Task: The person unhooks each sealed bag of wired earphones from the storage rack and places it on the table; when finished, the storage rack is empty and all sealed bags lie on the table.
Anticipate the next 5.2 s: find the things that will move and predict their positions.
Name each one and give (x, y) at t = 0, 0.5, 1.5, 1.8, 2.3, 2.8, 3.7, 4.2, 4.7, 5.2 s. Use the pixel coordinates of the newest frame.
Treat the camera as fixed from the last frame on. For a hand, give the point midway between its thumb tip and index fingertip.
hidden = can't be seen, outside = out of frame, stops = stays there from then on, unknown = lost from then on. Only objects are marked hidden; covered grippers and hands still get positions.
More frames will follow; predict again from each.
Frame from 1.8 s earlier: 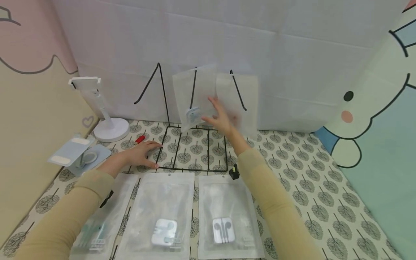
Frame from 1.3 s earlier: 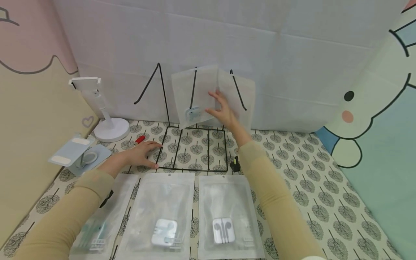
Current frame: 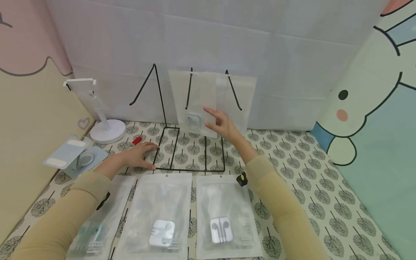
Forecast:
sealed bag of blue earphones: (195, 102) (198, 106) (205, 110) (209, 111) (212, 113) (214, 114) (219, 123) (237, 128) (260, 126) (276, 146)
right hand: (204, 116) (210, 118) (229, 118) (233, 116) (237, 116) (236, 119) (244, 127) (264, 131) (291, 133) (304, 152)

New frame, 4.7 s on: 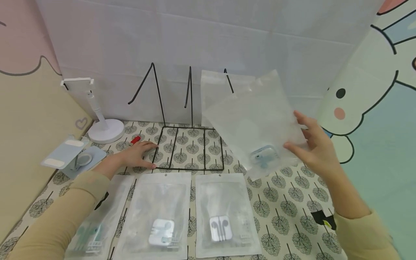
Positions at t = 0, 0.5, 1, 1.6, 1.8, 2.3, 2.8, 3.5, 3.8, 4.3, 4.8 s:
sealed bag of blue earphones: (258, 125) (274, 145) (283, 176) (284, 201) (285, 204) (281, 210) (281, 212) stops
sealed bag of pink earphones: (221, 88) (221, 88) (221, 88) (221, 88) (221, 88) (221, 88) (221, 88) (221, 88) (221, 88) (221, 88) (227, 102)
right hand: (290, 132) (302, 150) (308, 176) (301, 195) (298, 199) (293, 211) (293, 209) (274, 144) (261, 122) (249, 105) (244, 107)

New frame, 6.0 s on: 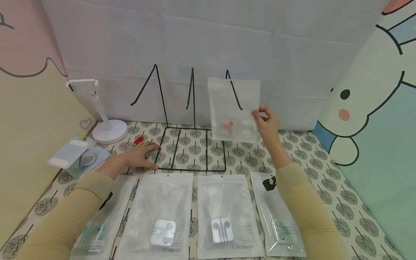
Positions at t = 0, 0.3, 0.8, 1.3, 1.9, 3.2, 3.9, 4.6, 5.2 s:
sealed bag of pink earphones: (235, 110) (235, 113) (238, 118) (243, 127) (250, 139) (288, 132) (267, 140) (269, 140) (267, 147)
right hand: (252, 111) (253, 113) (256, 118) (262, 124) (270, 131) (307, 127) (284, 135) (287, 133) (278, 149)

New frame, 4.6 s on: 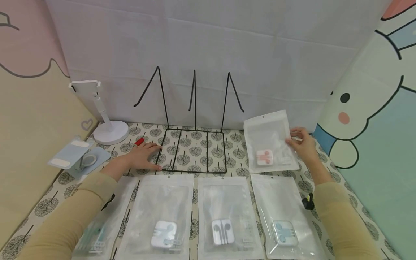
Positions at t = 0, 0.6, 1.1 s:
sealed bag of pink earphones: (270, 142) (267, 149) (262, 152)
right hand: (287, 135) (279, 151) (275, 157)

